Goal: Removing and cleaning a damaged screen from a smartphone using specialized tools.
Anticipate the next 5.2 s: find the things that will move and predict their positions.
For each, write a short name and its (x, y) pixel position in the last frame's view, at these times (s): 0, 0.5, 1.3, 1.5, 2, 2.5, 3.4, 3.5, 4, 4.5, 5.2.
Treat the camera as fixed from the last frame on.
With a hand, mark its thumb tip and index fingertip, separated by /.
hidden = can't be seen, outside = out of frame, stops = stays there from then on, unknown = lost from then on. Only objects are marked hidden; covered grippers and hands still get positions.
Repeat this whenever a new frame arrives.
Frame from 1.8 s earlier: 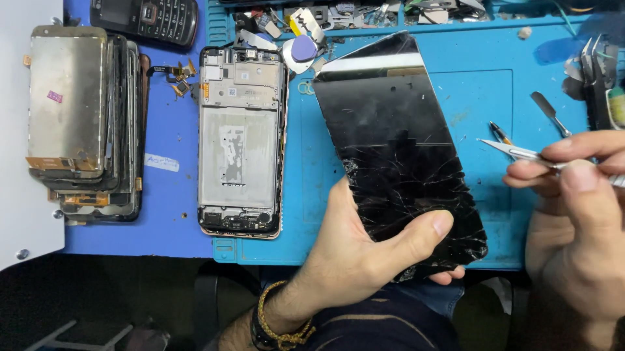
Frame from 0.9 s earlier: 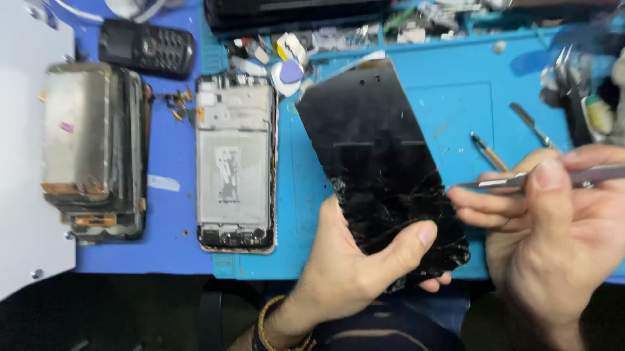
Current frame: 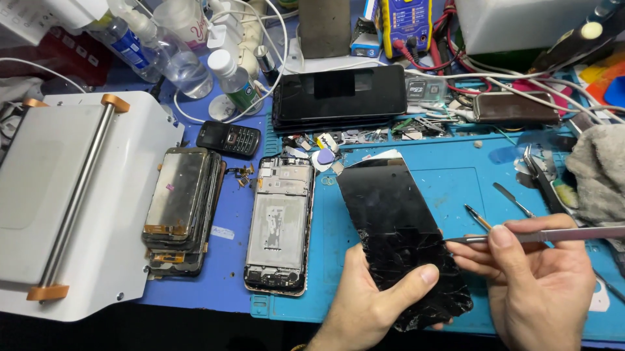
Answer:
cracked black phone screen: (403, 242) (396, 227) (394, 222) (394, 224) (391, 227) stops
metal scalpel: (542, 236) (526, 244) (517, 237) (513, 237) (508, 240) (507, 241) (505, 243) stops
left hand: (432, 270)/(436, 243) (424, 259)/(438, 255) (423, 262)/(436, 253) (419, 260)/(434, 251) (417, 263)/(426, 249) (422, 263)/(429, 255) (425, 265)/(430, 250) (425, 266)/(430, 251) (425, 268)/(430, 248) (421, 268)/(425, 243) (417, 264)/(421, 257)
right hand: (499, 227)/(508, 223) (505, 230)/(514, 232) (505, 229)/(514, 230) (502, 230)/(508, 234) (494, 235)/(499, 249) (493, 236)/(500, 244) (482, 233)/(491, 241) (481, 234)/(490, 241) (480, 237)/(492, 248) (474, 240)/(490, 251) (477, 243)/(489, 243)

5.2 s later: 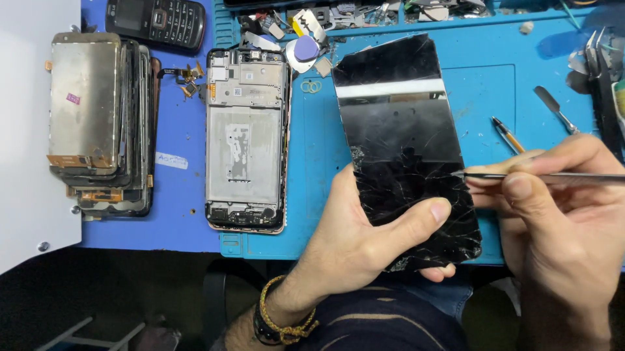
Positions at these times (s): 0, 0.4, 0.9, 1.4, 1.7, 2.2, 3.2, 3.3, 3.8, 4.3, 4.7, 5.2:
cracked black phone screen: (406, 153) (405, 149) (406, 151) (401, 143) (402, 144) (399, 152) (311, 165) (322, 175) (333, 170) (333, 179) (354, 193) (311, 209)
metal scalpel: (555, 177) (551, 232) (575, 190) (541, 217) (512, 213) (563, 198) (605, 112) outside (573, 144) (610, 108) outside outside
thin orange pen tool: (509, 137) (509, 137) (509, 137) (509, 137) (509, 137) (509, 137) (509, 137) (509, 137) (556, 115) outside outside outside
metal spatula tool: (560, 114) (560, 114) (560, 114) (560, 114) (560, 114) (560, 114) (560, 114) (560, 114) (560, 114) outside outside outside
left hand: (444, 208)/(447, 195) (444, 203)/(440, 171) (448, 210)/(442, 165) (450, 204)/(440, 173) (447, 203)/(437, 170) (441, 202)/(439, 158) (376, 220)/(390, 221) (380, 228)/(393, 198) (388, 214)/(404, 172) (385, 221)/(397, 175) (398, 236)/(412, 184) (355, 244)/(386, 201)
right hand: (515, 170)/(533, 170) (510, 193)/(517, 212) (596, 198)/(559, 184) (476, 186)/(483, 154) (466, 180)/(477, 163) (511, 169)/(525, 159) (595, 150)/(604, 103) outside (566, 154)/(598, 136) outside outside outside

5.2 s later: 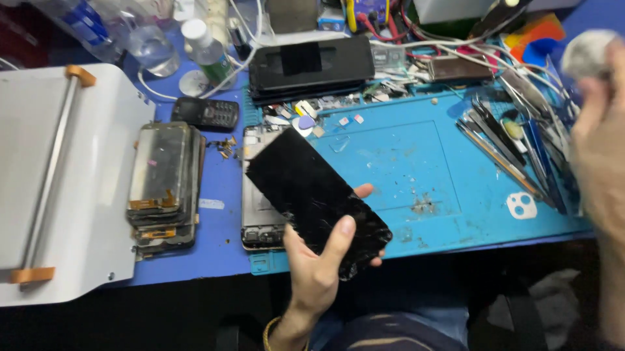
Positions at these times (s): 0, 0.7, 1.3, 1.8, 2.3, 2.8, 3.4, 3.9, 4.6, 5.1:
cracked black phone screen: (319, 202) (233, 233) (224, 257) (238, 255) (241, 249) (251, 250) (267, 246) (268, 248) (278, 236) (278, 242)
gray cleaning cloth: (589, 57) (498, 245) (481, 208) (392, 167) (462, 151) (479, 196) (525, 256) (448, 163) (550, 281) (521, 194)
left hand: (348, 216)/(362, 194) (280, 259)/(268, 224) (266, 279)/(256, 245) (278, 282)/(262, 245) (288, 281)/(271, 245) (301, 279)/(265, 238) (306, 279)/(282, 237) (314, 281)/(304, 247) (317, 269)/(310, 235) (322, 276)/(312, 241)
right hand: (554, 127)/(566, 108) (477, 236)/(502, 236) (478, 215)/(485, 187) (426, 174)/(384, 170) (469, 165)/(450, 150) (518, 239)/(495, 234) (513, 229)/(490, 222) (455, 178)/(442, 165) (538, 261)/(509, 254) (541, 199)/(510, 189)

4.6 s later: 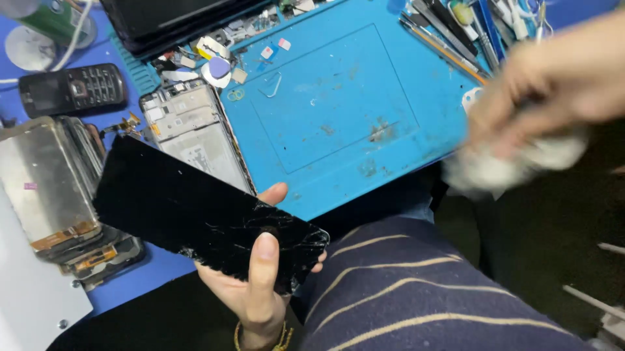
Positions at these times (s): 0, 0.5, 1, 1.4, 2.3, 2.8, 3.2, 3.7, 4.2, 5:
cracked black phone screen: (208, 214) (210, 222) (220, 220) (231, 216) (239, 215) (236, 215) (233, 214) (231, 214) (222, 215) (219, 214)
gray cleaning cloth: (508, 164) (470, 78) (474, 20) (442, 60) (492, 114) (515, 139) (524, 110) (513, 115) (526, 141) (493, 142)
white camera lens cover: (471, 99) (471, 99) (471, 99) (471, 99) (471, 99) (478, 124) (484, 89) (469, 98) (490, 109) (465, 111)
left hand: (267, 237)/(250, 199) (275, 242)/(255, 204) (280, 237)/(254, 197) (289, 236)/(264, 195) (299, 236)/(277, 198) (298, 235)/(280, 201) (293, 237)/(276, 198) (291, 235)/(272, 198) (281, 236)/(259, 196) (279, 238)/(261, 197)
right hand: (496, 148)/(467, 148) (491, 78)/(459, 76) (454, 22)/(448, 23) (470, 71)/(428, 51) (482, 130)/(477, 93) (477, 137)/(490, 105) (486, 94)/(494, 76) (473, 112)/(483, 99) (490, 112)/(507, 106) (463, 122)/(483, 117)

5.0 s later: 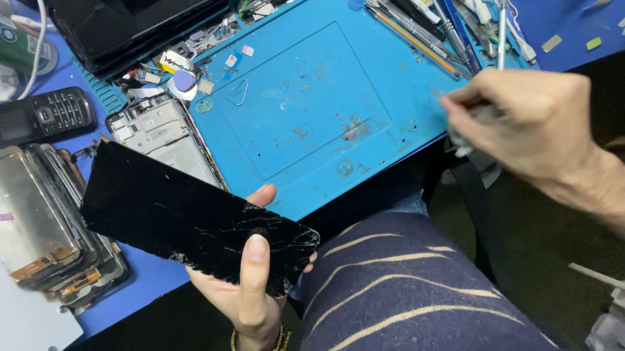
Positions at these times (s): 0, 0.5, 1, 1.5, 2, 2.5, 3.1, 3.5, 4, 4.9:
cracked black phone screen: (197, 218) (179, 244) (153, 275) (155, 270) (190, 234) (206, 231) (200, 237) (175, 244) (176, 235) (221, 216)
gray cleaning cloth: (474, 127) (486, 103) (256, 95) (298, 61) (415, 80) (489, 152) (580, 241) (305, 120) (308, 149) (422, 62)
white camera lens cover: (440, 98) (428, 81) (195, 90) (210, 77) stops
left hand: (258, 238)/(241, 198) (235, 256)/(237, 221) (204, 282)/(205, 240) (207, 276)/(211, 237) (248, 254)/(229, 213) (267, 251)/(245, 207) (255, 251)/(244, 214) (235, 258)/(200, 218) (244, 249)/(194, 207) (279, 230)/(246, 190)
right hand: (442, 108)/(462, 102) (420, 99)/(429, 82) (201, 81)/(213, 66) (233, 52)/(256, 40) (413, 97)/(404, 59) (538, 189)/(510, 186) (541, 206)/(530, 208) (334, 140)/(312, 130) (317, 151)/(292, 143) (432, 66)/(415, 57)

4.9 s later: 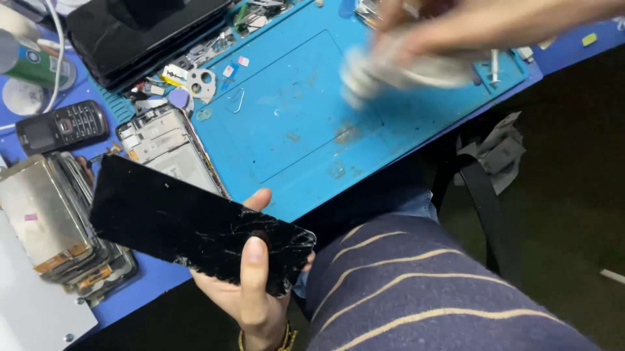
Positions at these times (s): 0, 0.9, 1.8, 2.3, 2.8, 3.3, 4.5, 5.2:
cracked black phone screen: (200, 226) (231, 211) (228, 233) (242, 211) (235, 223) (252, 214) (261, 221) (271, 223)
gray cleaning cloth: (400, 70) (475, 118) (580, 240) (393, 50) (401, 81) stops
left hand: (255, 239)/(227, 200) (283, 235)/(267, 200) (276, 239)/(262, 203) (292, 225)/(284, 198) (279, 235)/(286, 201) (291, 228)/(290, 195) (305, 225)/(294, 194) (311, 232)/(297, 199)
right hand: (408, 75)/(394, 65) (469, 115)/(443, 105) (560, 215)/(524, 222) (396, 134)/(381, 116) (394, 160)/(374, 152) (392, 173)/(379, 155) (612, 117)/(607, 115) unknown

